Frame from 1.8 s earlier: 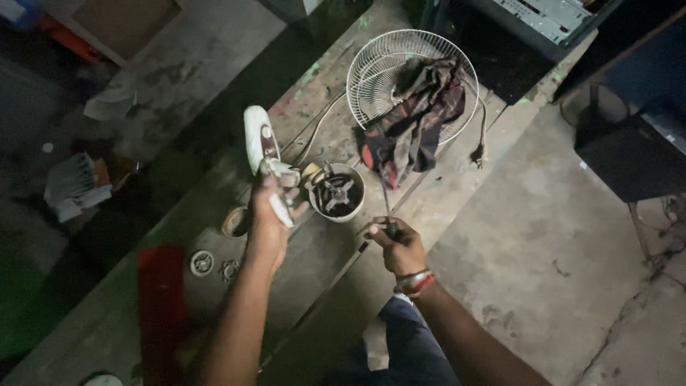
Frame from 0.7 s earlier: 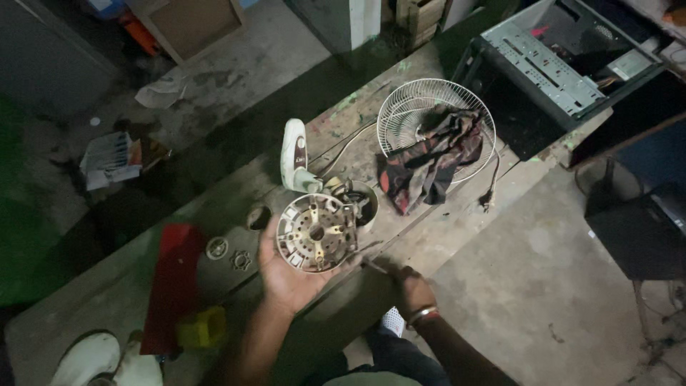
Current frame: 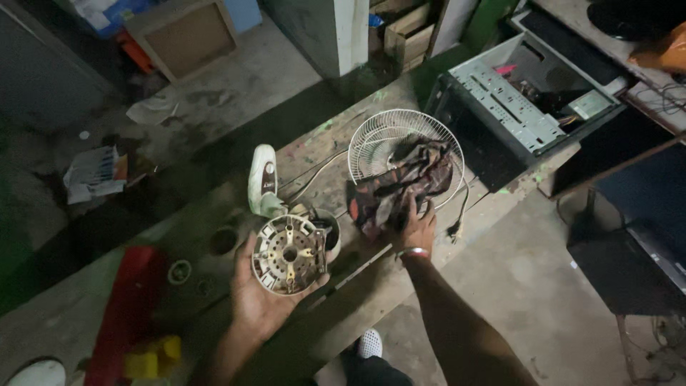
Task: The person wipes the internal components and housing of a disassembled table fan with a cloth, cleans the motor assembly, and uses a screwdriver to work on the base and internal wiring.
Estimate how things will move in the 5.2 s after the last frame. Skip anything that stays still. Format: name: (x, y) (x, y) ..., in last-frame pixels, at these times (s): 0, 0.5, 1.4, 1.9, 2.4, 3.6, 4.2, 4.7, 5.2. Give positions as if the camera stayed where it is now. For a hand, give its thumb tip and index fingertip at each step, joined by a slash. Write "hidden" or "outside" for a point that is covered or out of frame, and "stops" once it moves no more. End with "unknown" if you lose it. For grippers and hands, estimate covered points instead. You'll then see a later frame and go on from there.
round slotted white motor cover plate: (289, 254) (285, 242) (303, 211) (287, 216) (282, 230) (312, 204) (249, 212) (254, 220) (271, 218)
dark patterned cloth: (399, 188) (406, 173) (260, 320) (264, 329) (191, 317) (266, 353) (309, 304) outside outside
left hand: (248, 236)/(297, 224) (240, 225)/(292, 213) (284, 203)/(331, 201) (247, 197)/(296, 183) (254, 211)/(299, 196) (239, 185)/(248, 139) (194, 180)/(250, 147) (233, 181)/(283, 174) (253, 187)/(287, 173)
right hand: (387, 229)/(410, 199) (435, 170)/(435, 167) (308, 251)/(312, 233) (361, 221)/(377, 199) (314, 214)/(306, 185) (351, 210)/(339, 212) (375, 196)/(381, 190) (263, 245)/(247, 220) (269, 263)/(253, 241)

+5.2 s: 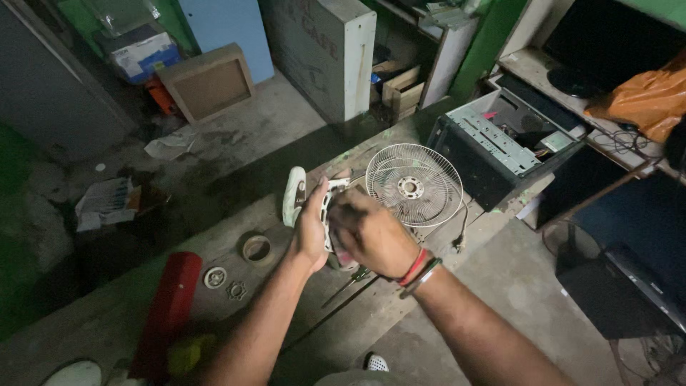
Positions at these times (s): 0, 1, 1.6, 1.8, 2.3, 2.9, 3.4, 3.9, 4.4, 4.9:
round slotted white motor cover plate: (328, 211) (341, 196) (342, 211) (337, 205) (331, 200) (332, 201) (325, 203) (328, 210) (326, 206) (221, 263)
dark patterned cloth: (345, 231) (361, 256) (372, 226) (377, 228) (358, 244) (366, 236) (356, 253) (353, 212) (377, 253) (412, 262)
left hand: (319, 184)/(340, 178) (325, 165)/(353, 152) (325, 187)/(350, 178) (315, 176)/(344, 164) (300, 175)/(332, 158) (304, 177)/(338, 157) (294, 183)/(325, 161) (306, 184)/(343, 171) (301, 188)/(329, 161) (190, 269)/(204, 257)
right hand: (340, 235)/(329, 217) (359, 234)/(350, 217) (377, 201)/(372, 184) (388, 193)/(388, 180) (363, 233)/(359, 210) (375, 216)/(375, 194) (362, 239)/(354, 220) (360, 200)/(366, 179) (385, 219)/(386, 206) (424, 225)/(428, 221)

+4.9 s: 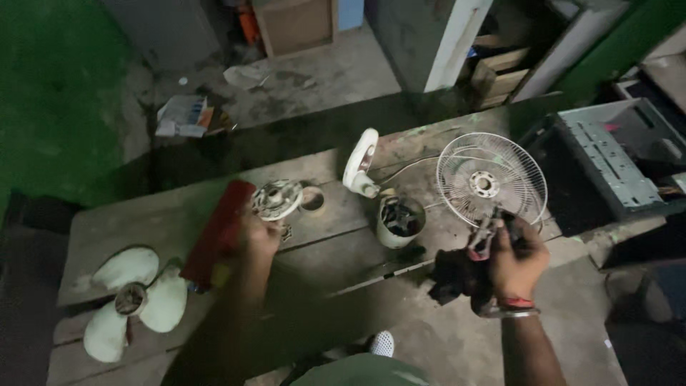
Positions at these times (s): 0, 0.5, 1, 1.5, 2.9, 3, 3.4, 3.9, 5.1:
round slotted white motor cover plate: (277, 199) (295, 266) (288, 263) (277, 259) stops
dark patterned cloth: (472, 261) (467, 251) (457, 244) (489, 207) (494, 188) stops
white cup-shaped motor housing: (400, 223) (400, 223) (400, 223) (400, 223) (406, 243) (406, 243) (405, 230) (406, 218) (399, 218)
fan motor with attached white stand: (364, 184) (364, 184) (364, 184) (364, 184) (403, 195) (403, 194) (405, 187) (410, 177) (404, 159)
left hand: (250, 197)/(264, 189) (272, 258)/(275, 259) (300, 259)/(289, 252) (345, 235)/(330, 214) (384, 250)/(388, 229) (384, 250)/(388, 228) (381, 236)/(384, 216) (403, 233)/(398, 204) (410, 244)/(399, 212)
right hand: (500, 227)/(505, 224) (527, 220)/(532, 230) (508, 219)/(511, 218) (534, 181)/(553, 175) (396, 274)/(421, 236) (396, 273)/(422, 236) (398, 253)/(423, 223) (414, 231)/(421, 214) (413, 200)/(417, 196)

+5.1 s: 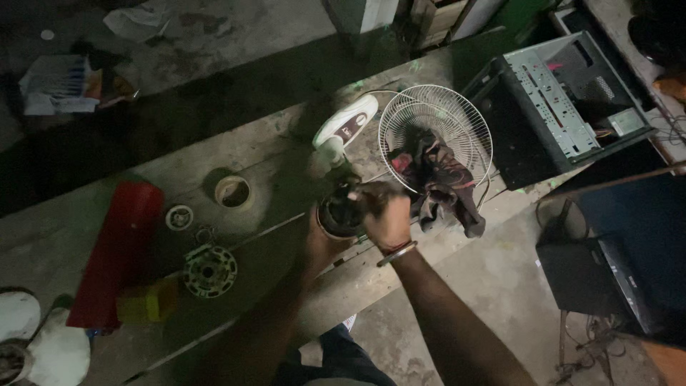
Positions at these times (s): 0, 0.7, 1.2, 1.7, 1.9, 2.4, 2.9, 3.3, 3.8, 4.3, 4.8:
dark patterned cloth: (437, 180) (437, 180) (437, 180) (437, 180) (437, 180) (437, 180) (435, 196) (474, 216) (579, 359) (474, 357) outside
white cup-shaped motor housing: (341, 217) (317, 221) (287, 222) (280, 220) (275, 217) (292, 213) (314, 214) (318, 184) (346, 183) (324, 169) (325, 167)
fan motor with attached white stand: (333, 159) (361, 194) (362, 186) (350, 189) (367, 183) (431, 182) (651, 316) stops
left hand: (358, 238)/(341, 202) (335, 243)/(306, 199) (306, 243)/(267, 201) (305, 245)/(253, 199) (307, 242)/(255, 196) (320, 240)/(267, 190) (341, 244)/(282, 187) (324, 203)/(288, 161) (365, 206)/(345, 170) (305, 166)/(304, 146) (325, 170)/(336, 158)
right hand: (354, 194)/(358, 189) (395, 166)/(395, 166) (385, 167)/(388, 163) (348, 200)/(352, 194) (348, 196)/(350, 189) (349, 205)/(356, 196) (432, 197)/(480, 181) (502, 202)/(494, 195) (384, 207)/(416, 148) (405, 245)/(411, 222) (364, 250)/(369, 198)

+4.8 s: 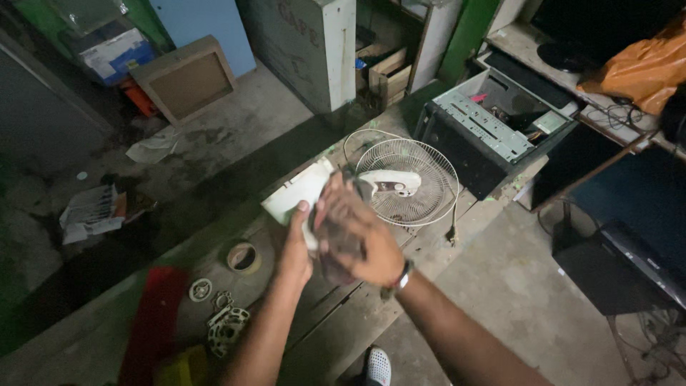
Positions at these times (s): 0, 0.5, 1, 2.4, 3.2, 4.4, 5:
dark patterned cloth: (341, 236) (371, 214) (368, 237) (349, 233) (356, 192) (356, 181) (364, 264)
white cup-shaped motor housing: (302, 204) (325, 222) (321, 235) (321, 211) (325, 207) (331, 206) (327, 213)
left hand: (303, 206)/(314, 199) (313, 219)/(326, 211) (305, 229)/(320, 220) (306, 196)/(311, 189) (332, 200)/(319, 183) (296, 190)/(321, 190) (309, 193)/(310, 190)
right hand: (338, 253)/(331, 213) (370, 203)/(377, 173) (351, 217)/(350, 201) (330, 233)/(353, 197) (355, 197)/(360, 173) (354, 201)/(359, 176) (401, 221)/(399, 208)

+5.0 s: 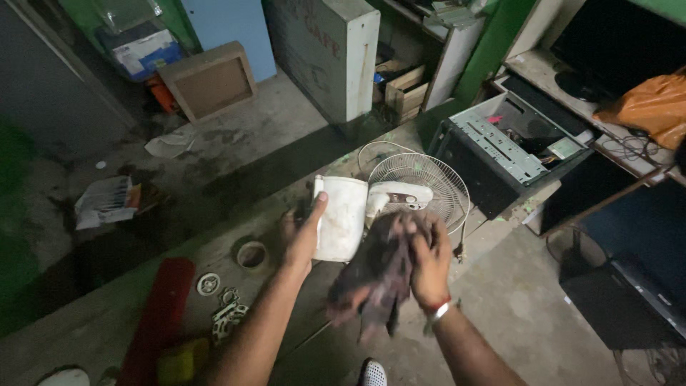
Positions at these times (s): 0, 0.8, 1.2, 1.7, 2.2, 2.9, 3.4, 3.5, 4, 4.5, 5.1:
dark patterned cloth: (377, 270) (348, 273) (379, 211) (383, 228) (364, 240) (387, 219) (367, 257) (363, 271) (381, 268) (380, 277) (381, 280)
white cup-shaped motor housing: (339, 219) (331, 212) (341, 209) (343, 214) (336, 212) (349, 216) (342, 212) (338, 210) (349, 212) (369, 212) (372, 218)
left hand: (323, 197)/(324, 195) (327, 196)/(305, 196) (326, 196)/(321, 191) (342, 226)/(340, 202) (340, 220)/(311, 183) (354, 234)/(324, 178) (341, 217)/(310, 180) (337, 216)/(306, 176) (349, 240)/(319, 174) (357, 255)/(330, 186) (351, 252)/(343, 187)
right hand: (411, 232)/(411, 219) (356, 284)/(343, 249) (375, 194)/(391, 168) (384, 202)/(396, 178) (363, 229)/(359, 211) (387, 216)/(385, 189) (368, 251)/(370, 228) (363, 271)/(364, 248) (393, 257)/(393, 235) (396, 257)/(397, 231) (407, 257)/(408, 227)

